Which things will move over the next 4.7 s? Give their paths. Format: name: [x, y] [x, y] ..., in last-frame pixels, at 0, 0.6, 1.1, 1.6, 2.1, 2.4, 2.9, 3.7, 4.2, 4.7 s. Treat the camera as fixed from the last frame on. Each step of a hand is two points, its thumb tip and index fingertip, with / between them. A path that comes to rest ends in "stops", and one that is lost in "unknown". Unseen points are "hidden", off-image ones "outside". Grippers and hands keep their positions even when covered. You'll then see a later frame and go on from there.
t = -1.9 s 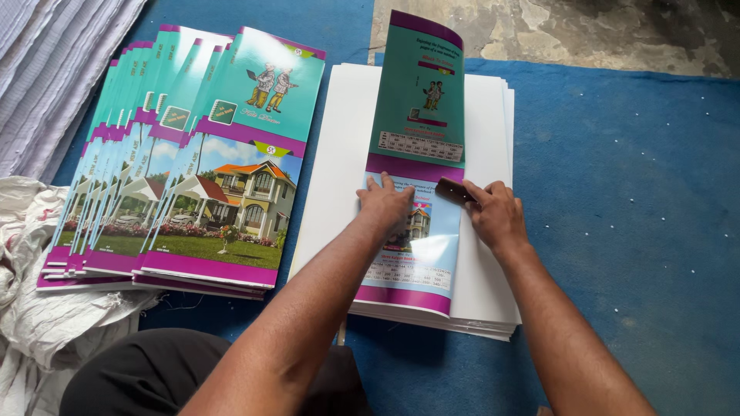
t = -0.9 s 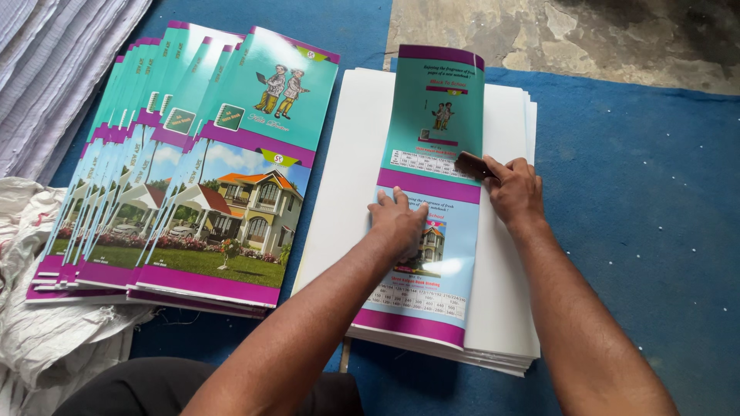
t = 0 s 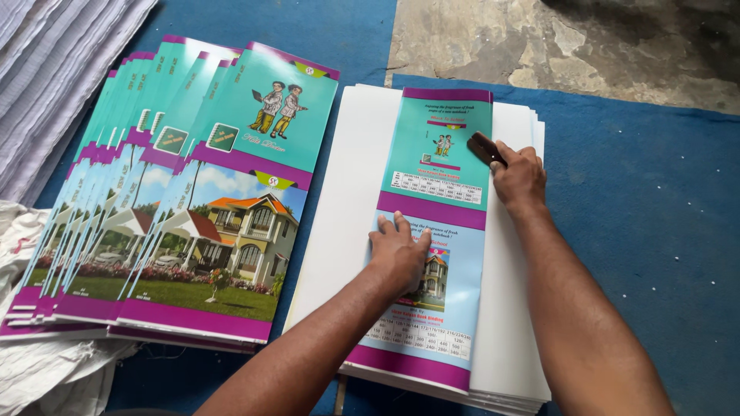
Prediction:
dark brown wooden creasing tool: [488, 151] [496, 124] [496, 109] [484, 148] [481, 184] [481, 199] [474, 236] [471, 298] [467, 342] [471, 366]
left hand: [413, 271]/[427, 227] [413, 274]/[425, 227] [411, 271]/[423, 226] [407, 275]/[427, 226] [408, 264]/[423, 224] [408, 260]/[419, 224] [417, 261]/[417, 222] [412, 254]/[412, 220] [416, 254]/[415, 218] [405, 258]/[413, 220]
right hand: [494, 164]/[498, 143] [496, 137]/[508, 119] [496, 122]/[507, 105] [487, 159]/[490, 140] [487, 196]/[488, 176] [488, 210]/[485, 191] [485, 247]/[479, 225] [481, 310]/[473, 287] [484, 351]/[465, 329] [495, 377]/[474, 355]

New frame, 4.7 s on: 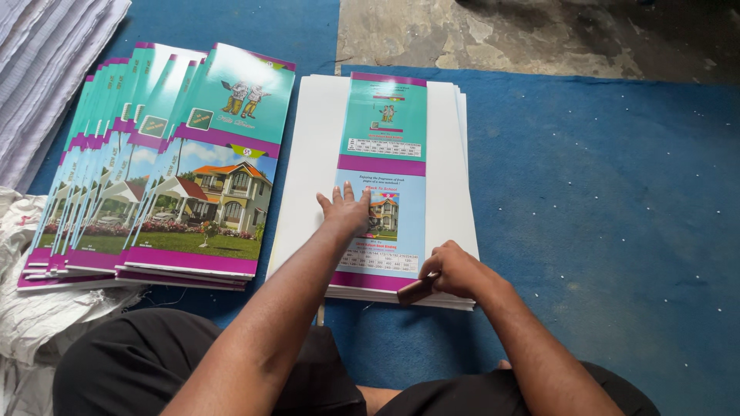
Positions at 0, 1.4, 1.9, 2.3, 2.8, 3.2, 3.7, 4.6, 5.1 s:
dark brown wooden creasing tool: [420, 289] [542, 281] stops
teal and purple notebook cover sheet with white reverse: [383, 170] [377, 158] [364, 146] [338, 121] [269, 130] [236, 142] [236, 145] [231, 141] [231, 141]
teal and purple notebook cover sheet with white reverse: hidden [388, 184] [388, 184] [388, 184] [388, 184] [388, 184] [388, 184] [389, 171] [402, 178]
left hand: [362, 215]/[368, 186] [400, 233]/[382, 206] [357, 208]/[354, 215] [310, 173]/[301, 181] [202, 169]/[204, 180] [168, 188]/[172, 207] [169, 213]/[152, 188] [279, 191]/[268, 213] [310, 227]/[303, 212]
right hand: [437, 290]/[421, 277] [468, 247]/[482, 242] [470, 248]/[483, 241] [470, 251]/[482, 246] [467, 253]/[479, 247] [467, 251]/[479, 246] [456, 250]/[477, 248] [475, 222]/[484, 209] [486, 230]/[501, 208]

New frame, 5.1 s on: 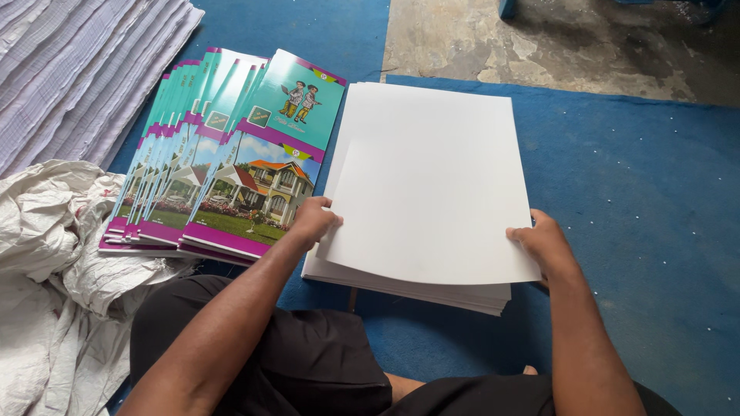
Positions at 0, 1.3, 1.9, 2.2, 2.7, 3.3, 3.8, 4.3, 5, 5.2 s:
teal and purple notebook cover sheet with white reverse: [429, 181] [435, 185] [444, 144] [436, 146] [428, 145] [429, 155] [428, 161] stops
left hand: [340, 221]/[334, 207] [372, 235]/[358, 223] [389, 202]/[384, 210] [389, 184]/[389, 204] [386, 193]/[385, 204] [382, 208]/[359, 191] [365, 205]/[360, 194] [364, 206]/[361, 196] [386, 206]/[392, 197] [403, 224]/[394, 203]
right hand: [509, 232]/[526, 213] [454, 205]/[454, 177] [410, 212]/[409, 185] [398, 218]/[396, 194] [418, 178]/[438, 151] [414, 187]/[436, 160] [410, 192]/[431, 165] [409, 194]/[431, 166] [408, 194]/[428, 167] [418, 184]/[427, 165]

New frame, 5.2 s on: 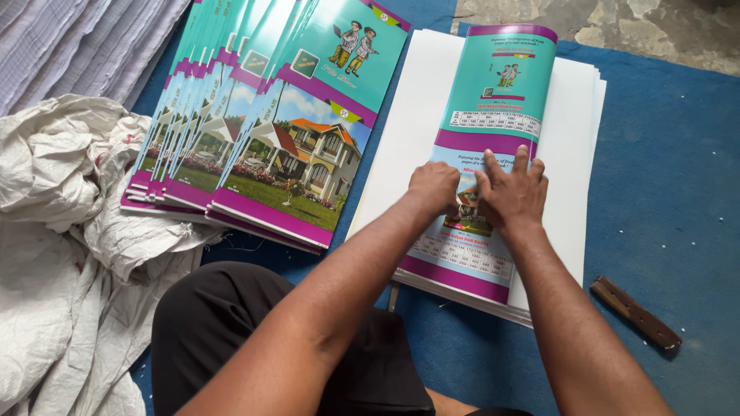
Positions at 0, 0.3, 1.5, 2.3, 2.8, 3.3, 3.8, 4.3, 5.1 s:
dark brown wooden creasing tool: [636, 314] [636, 314] [636, 314] [654, 308] [639, 218] [542, 196] [531, 170] [525, 120] [529, 67]
teal and purple notebook cover sheet with white reverse: [484, 144] [480, 148] [480, 150] [477, 149] [477, 149] [477, 155] [474, 155] [468, 156] [466, 157]
left hand: [452, 219]/[443, 192] [447, 212]/[452, 179] [451, 213]/[461, 170] [444, 214]/[458, 175] [444, 212]/[462, 177] [442, 219]/[462, 174] [443, 218]/[462, 177] [447, 200]/[460, 178] [448, 197]/[454, 173]
right hand: [476, 174]/[489, 151] [475, 176]/[498, 142] [533, 191]/[531, 179] [609, 305]/[615, 290] [607, 228]/[597, 203] [516, 211]/[502, 189] [517, 191]/[502, 172] [518, 147]/[506, 128] [527, 93]/[529, 74]

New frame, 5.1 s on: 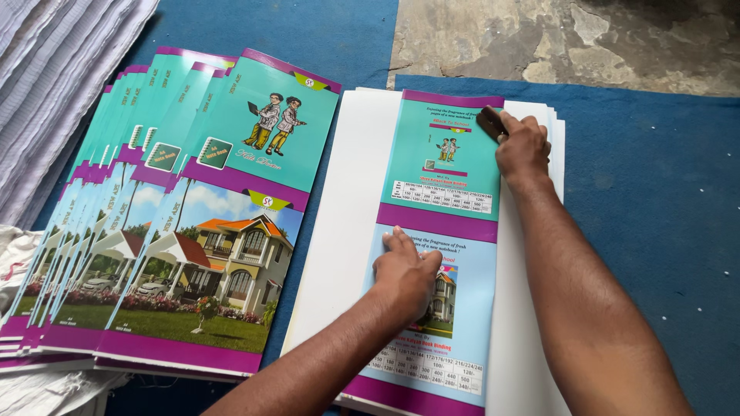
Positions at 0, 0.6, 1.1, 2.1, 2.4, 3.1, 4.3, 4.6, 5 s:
dark brown wooden creasing tool: [494, 126] [506, 103] [494, 137] [493, 212] [490, 237] [487, 287] [490, 412] outside [587, 383]
teal and purple notebook cover sheet with white reverse: [438, 223] [439, 223] [437, 219] [439, 210] [438, 210] [438, 212] [438, 218] [442, 208] [441, 221]
left hand: [417, 284]/[424, 250] [421, 283]/[423, 247] [418, 275]/[427, 249] [412, 286]/[432, 236] [411, 292]/[431, 237] [420, 272]/[427, 237] [414, 259]/[419, 240] [417, 280]/[417, 270] [493, 343]/[459, 286]
right hand: [503, 136]/[502, 113] [508, 115]/[517, 94] [497, 149]/[497, 126] [501, 218]/[490, 198] [500, 238]/[486, 217] [500, 289]/[483, 266] [508, 386]/[479, 375] [518, 404]/[494, 386] [592, 379]/[574, 352]

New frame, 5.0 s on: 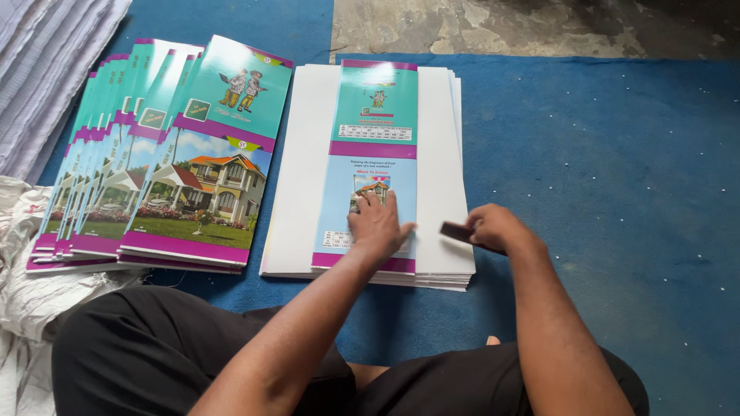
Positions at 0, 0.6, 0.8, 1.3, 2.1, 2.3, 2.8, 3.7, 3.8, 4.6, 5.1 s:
dark brown wooden creasing tool: [467, 236] [531, 260] stops
teal and purple notebook cover sheet with white reverse: [372, 154] [369, 153] [365, 153] [350, 138] [276, 114] [243, 121] [230, 132] [232, 137] stops
white-backed notebook cover sheet: hidden [414, 186] [414, 186] [414, 186] [414, 186] [414, 186] [332, 187] [345, 167] [346, 166] [348, 164] [353, 161]
left hand: [411, 227]/[387, 194] [404, 241]/[382, 194] [388, 229]/[374, 195] [352, 202]/[352, 201] [225, 159]/[214, 136] [187, 169]/[188, 167] [165, 187]/[155, 178] [299, 204]/[284, 201] [302, 204]/[287, 202] [307, 211]/[297, 198] [306, 219]/[289, 190]
right hand: [474, 241]/[465, 230] [485, 221]/[497, 206] [455, 226]/[471, 213] [453, 227]/[470, 218] [455, 234]/[472, 223] [454, 234]/[475, 217] [455, 233]/[474, 219] [456, 234]/[471, 226] [456, 233]/[473, 225] [460, 234]/[478, 225] [459, 221]/[471, 225]

